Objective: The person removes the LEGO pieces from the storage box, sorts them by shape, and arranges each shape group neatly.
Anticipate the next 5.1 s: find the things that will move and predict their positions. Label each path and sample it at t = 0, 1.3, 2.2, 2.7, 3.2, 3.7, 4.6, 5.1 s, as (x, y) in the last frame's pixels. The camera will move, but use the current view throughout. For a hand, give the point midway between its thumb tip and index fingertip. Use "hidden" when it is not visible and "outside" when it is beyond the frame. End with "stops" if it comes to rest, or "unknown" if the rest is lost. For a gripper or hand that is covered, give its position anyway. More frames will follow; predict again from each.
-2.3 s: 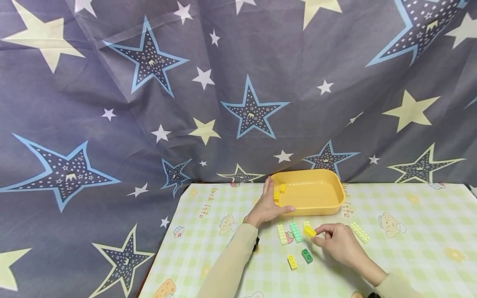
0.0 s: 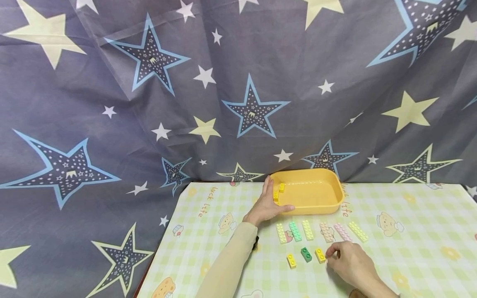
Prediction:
small yellow LEGO brick: (282, 188) (282, 188) (282, 186) (283, 184) (284, 185) (285, 184) (292, 187) (297, 186)
right hand: (319, 258) (281, 190) (278, 192) (281, 191) (280, 189) (281, 189) (288, 190) (293, 191)

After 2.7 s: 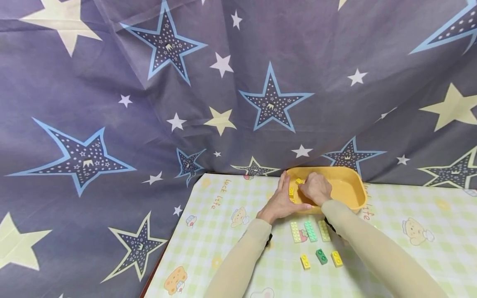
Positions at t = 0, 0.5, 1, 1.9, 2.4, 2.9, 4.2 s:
small yellow LEGO brick: (300, 181) (300, 182) (301, 181) (309, 184) (315, 185) (321, 187) (344, 204)
right hand: (297, 188) (295, 186) (297, 186) (304, 188) (310, 189) (316, 191) (339, 210)

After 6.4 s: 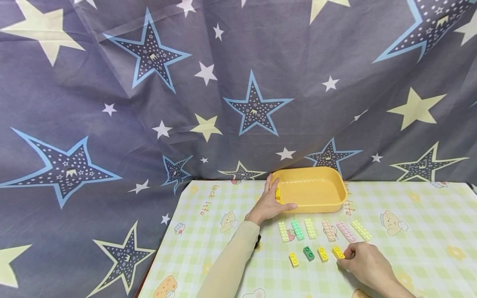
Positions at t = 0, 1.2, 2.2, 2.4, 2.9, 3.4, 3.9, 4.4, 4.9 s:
small yellow LEGO brick: hidden hidden hidden hidden hidden (283, 201) (284, 196) (286, 195) (291, 194)
right hand: (334, 261) (302, 213) (277, 202) (277, 202) (279, 202) (281, 203) (280, 199) (281, 197) (285, 196)

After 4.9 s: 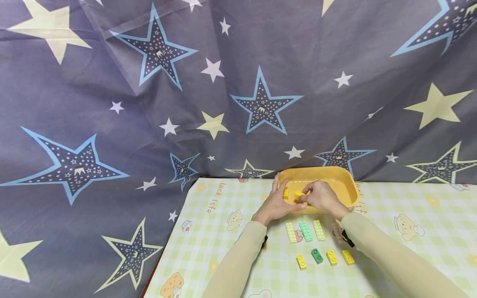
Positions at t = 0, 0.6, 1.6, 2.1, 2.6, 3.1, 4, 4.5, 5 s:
small yellow LEGO brick: (300, 195) (315, 188) (339, 202) (346, 216) (355, 226) (360, 239) (366, 259) stops
right hand: (293, 196) (308, 192) (331, 205) (337, 218) (346, 228) (351, 241) (357, 262) stops

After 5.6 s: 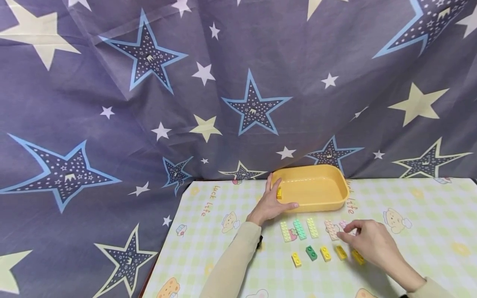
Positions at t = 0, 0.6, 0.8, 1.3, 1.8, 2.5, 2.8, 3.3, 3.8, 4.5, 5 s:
right hand: (333, 231) (291, 206) (287, 203) (283, 198) (279, 199) (276, 199) (276, 199) (276, 197) (278, 194) (278, 192) (281, 195)

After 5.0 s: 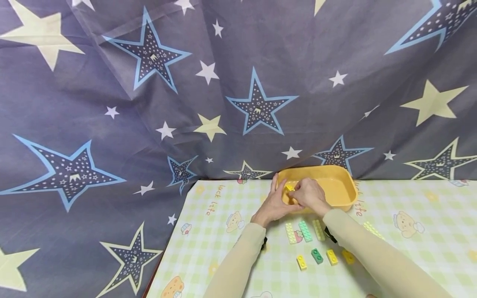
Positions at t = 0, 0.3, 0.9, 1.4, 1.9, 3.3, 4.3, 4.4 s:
small yellow LEGO brick: (289, 187) (291, 188) (298, 189) (311, 196) (330, 207) (380, 255) stops
right hand: (287, 196) (287, 194) (294, 194) (306, 202) (326, 212) (375, 262) (374, 269) (374, 269)

